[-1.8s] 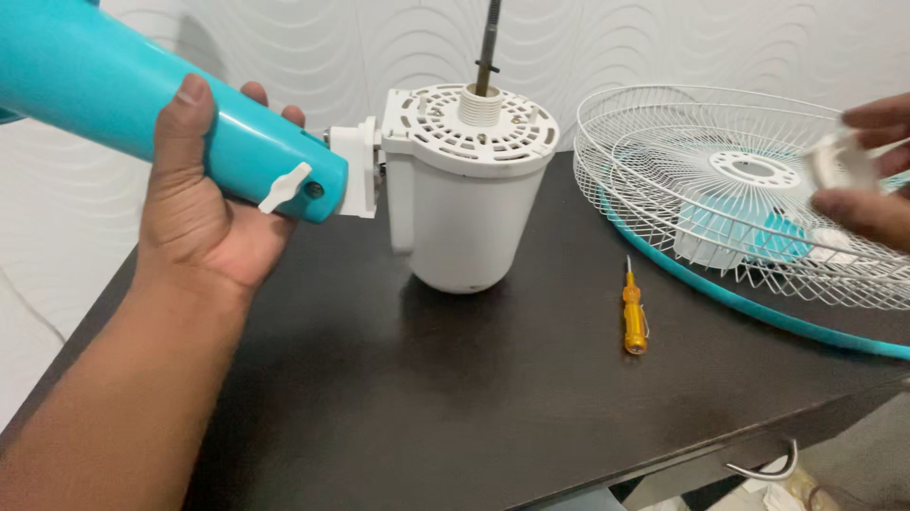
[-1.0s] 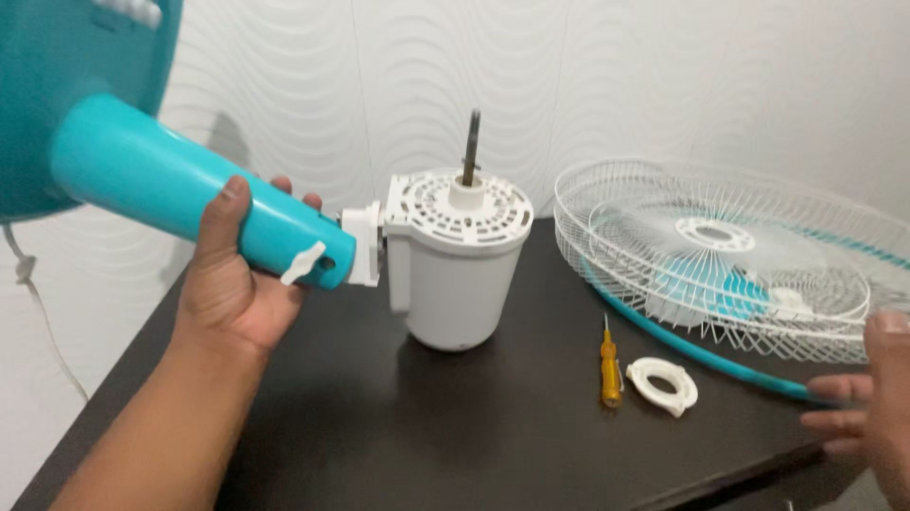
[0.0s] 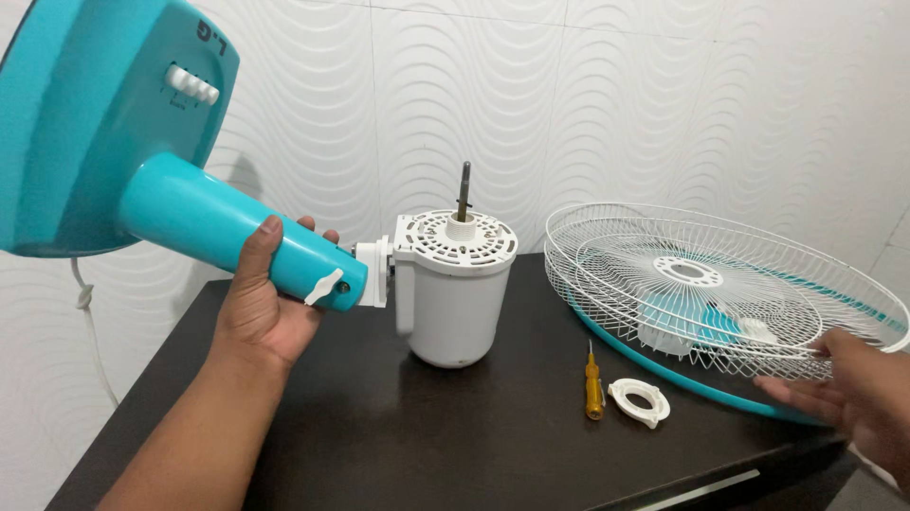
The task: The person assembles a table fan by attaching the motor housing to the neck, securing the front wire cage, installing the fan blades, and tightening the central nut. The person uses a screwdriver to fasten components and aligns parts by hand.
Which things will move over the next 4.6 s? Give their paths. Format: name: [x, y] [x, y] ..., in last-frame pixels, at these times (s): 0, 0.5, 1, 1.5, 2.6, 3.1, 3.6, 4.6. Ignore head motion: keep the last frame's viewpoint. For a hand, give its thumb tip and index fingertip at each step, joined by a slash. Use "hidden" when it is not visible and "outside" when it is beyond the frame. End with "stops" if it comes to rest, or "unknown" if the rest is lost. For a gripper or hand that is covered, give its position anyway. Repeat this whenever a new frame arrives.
teal fan body with white motor housing: [227, 227] [224, 227] [223, 229] [226, 226] [218, 213] [203, 207] [216, 240] [214, 238]
white wire rear fan cage: [687, 271] [687, 271] [685, 272] [682, 242] [471, 162] [468, 191] [429, 215] [463, 140]
left hand: [280, 225]/[277, 225] [281, 227]/[276, 227] [281, 229]/[279, 227] [286, 227]/[280, 227] [256, 212]/[279, 218] [231, 210]/[279, 204] [260, 232]/[284, 217] [271, 241]/[278, 227]
right hand: [816, 356]/[830, 379] [804, 338]/[824, 339] [735, 334]/[748, 346] [787, 251]/[762, 249] [659, 151]/[625, 157] [595, 244]/[578, 233] [599, 265]/[562, 245] [546, 254]/[608, 241]

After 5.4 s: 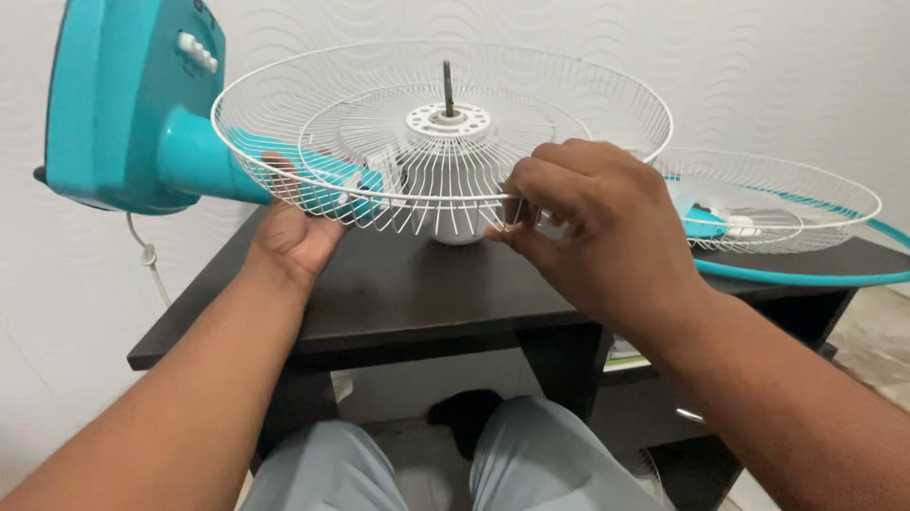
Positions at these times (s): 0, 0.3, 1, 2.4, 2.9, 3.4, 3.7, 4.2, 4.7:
white wire rear fan cage: [448, 122] [451, 118] [436, 86] [447, 121] [448, 118] [448, 114] stops
left hand: [282, 154]/[333, 152] [279, 150]/[323, 144] [284, 156]/[329, 144] [274, 164]/[325, 163] [263, 155]/[312, 154] [241, 150]/[310, 151] [246, 148]/[311, 148] [238, 149]/[310, 140] [231, 140]/[304, 137]
right hand: [494, 237]/[525, 216] [510, 218]/[529, 199] [505, 231]/[514, 161] [659, 115]/[655, 146] [643, 141]/[662, 161] [642, 142]/[653, 151] [654, 147]/[644, 155] [635, 129]/[672, 154] [610, 132]/[643, 171]

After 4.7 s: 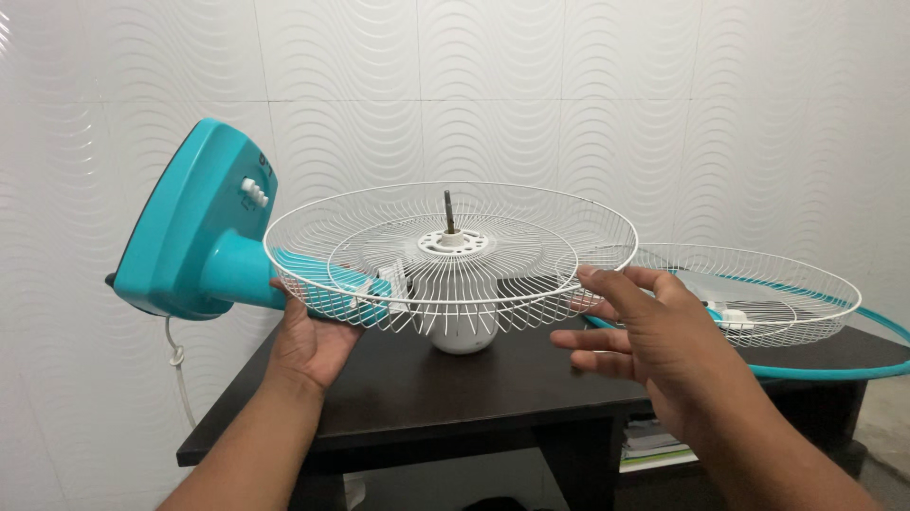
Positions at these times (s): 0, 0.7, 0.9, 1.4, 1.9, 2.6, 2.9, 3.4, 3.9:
teal fan body with white motor housing: [279, 277] [276, 275] [273, 271] [283, 263] [287, 262] [261, 251] [265, 248] [264, 246] [262, 253]
left hand: [277, 270]/[333, 258] [277, 266]/[333, 256] [273, 267]/[331, 256] [299, 274]/[343, 259] [350, 274]/[380, 275] [307, 268]/[354, 256] [324, 270]/[352, 254] [320, 268]/[351, 250] [315, 264]/[350, 252]
right hand: [584, 265]/[622, 288] [607, 243]/[644, 270] [532, 208]/[541, 208] [446, 261]/[465, 232] [444, 263]/[473, 237] [416, 253]/[437, 228] [424, 258]/[441, 233] [423, 256]/[444, 233] [441, 217]/[467, 221]

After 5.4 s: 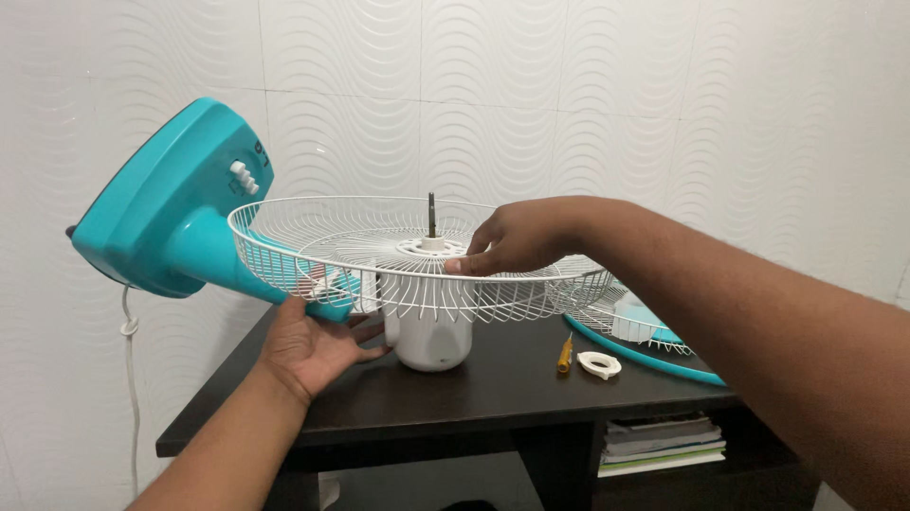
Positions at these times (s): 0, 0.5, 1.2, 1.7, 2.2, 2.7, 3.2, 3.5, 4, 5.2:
teal fan body with white motor housing: [249, 261] [246, 267] [244, 263] [249, 264] [249, 264] [256, 263] [253, 262] [254, 263] [260, 263] [272, 266]
white plastic ring nut: [599, 365] [599, 365] [601, 366] [614, 361] [552, 156] [449, 186] [434, 221] [443, 236] [444, 235] [459, 245]
white wire rear fan cage: [431, 251] [431, 249] [436, 252] [436, 253] [435, 256] [442, 254] [443, 256] [445, 256] [448, 255] [461, 257]
left hand: [315, 264]/[367, 269] [314, 267]/[360, 271] [320, 272]/[367, 274] [324, 274]/[367, 273] [323, 274]/[366, 272] [326, 274]/[366, 272] [328, 275]/[368, 274] [335, 280]/[372, 275] [340, 286]/[365, 276] [355, 295]/[374, 281]
right hand: [447, 271]/[481, 269] [480, 201]/[505, 203] [606, 360]/[610, 340] [607, 356]/[624, 359] [548, 184]/[572, 115] [463, 195]/[456, 181] [463, 223]/[445, 200] [443, 228]/[453, 200] [445, 239]/[458, 238] [474, 257]/[460, 240]

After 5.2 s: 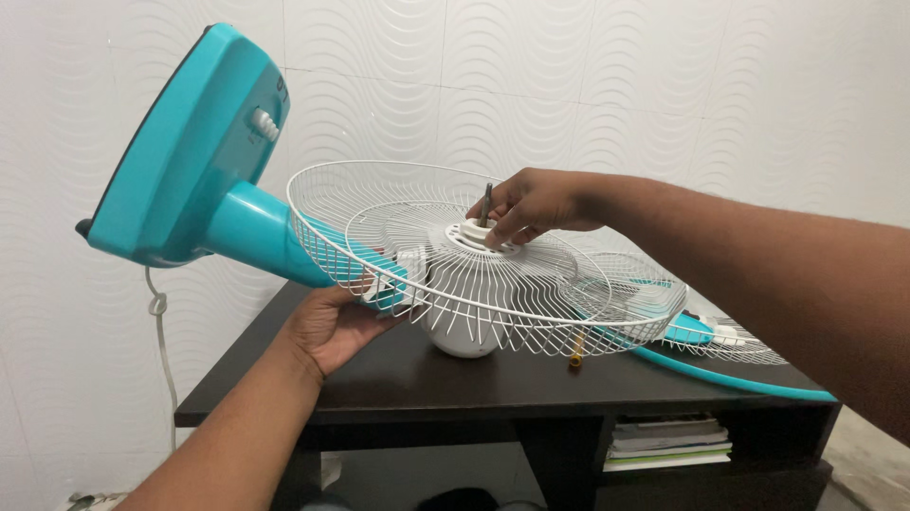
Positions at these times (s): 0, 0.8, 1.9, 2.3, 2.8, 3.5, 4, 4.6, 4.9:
right hand: [492, 242]/[478, 224] [515, 219]/[492, 191] [513, 220]/[489, 186] [532, 213]/[495, 188] [487, 231]/[478, 204] [464, 228]/[495, 230] [475, 236]/[503, 237] [470, 236]/[495, 233] [478, 236]/[501, 237]

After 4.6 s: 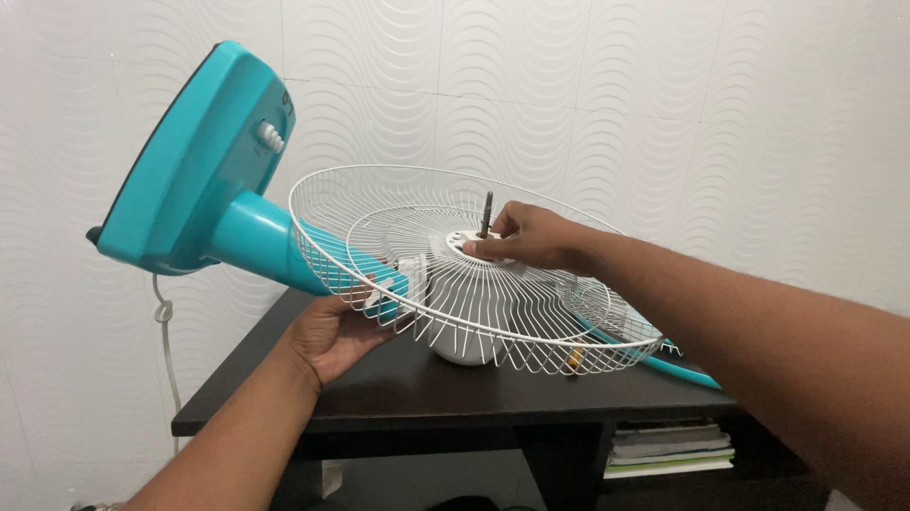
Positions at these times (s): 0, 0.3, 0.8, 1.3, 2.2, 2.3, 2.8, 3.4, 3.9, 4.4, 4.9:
white plastic ring nut: [483, 243] [486, 242] [486, 244] [489, 247] [491, 250] [494, 252] [496, 254] [488, 256] [503, 265] [496, 274] [489, 272]
white wire rear fan cage: [481, 251] [483, 250] [482, 252] [485, 255] [486, 259] [490, 261] [490, 262] [483, 266] [493, 275] [486, 282] [478, 280]
left hand: [371, 284]/[390, 271] [368, 285]/[388, 271] [372, 288]/[391, 274] [370, 285]/[388, 269] [373, 289]/[386, 268] [376, 291]/[386, 269] [376, 292]/[388, 273] [373, 296]/[385, 278] [385, 298]/[398, 276] [390, 302]/[398, 286] [380, 288]/[377, 282]
right hand: [472, 248]/[496, 244] [480, 247]/[502, 248] [478, 250]/[471, 221] [470, 250]/[505, 250] [472, 251]/[516, 259] [478, 254]/[500, 244] [495, 270]/[510, 254] [492, 272]/[482, 240] [477, 276]/[525, 277] [497, 298]/[502, 250] [475, 298]/[503, 273]

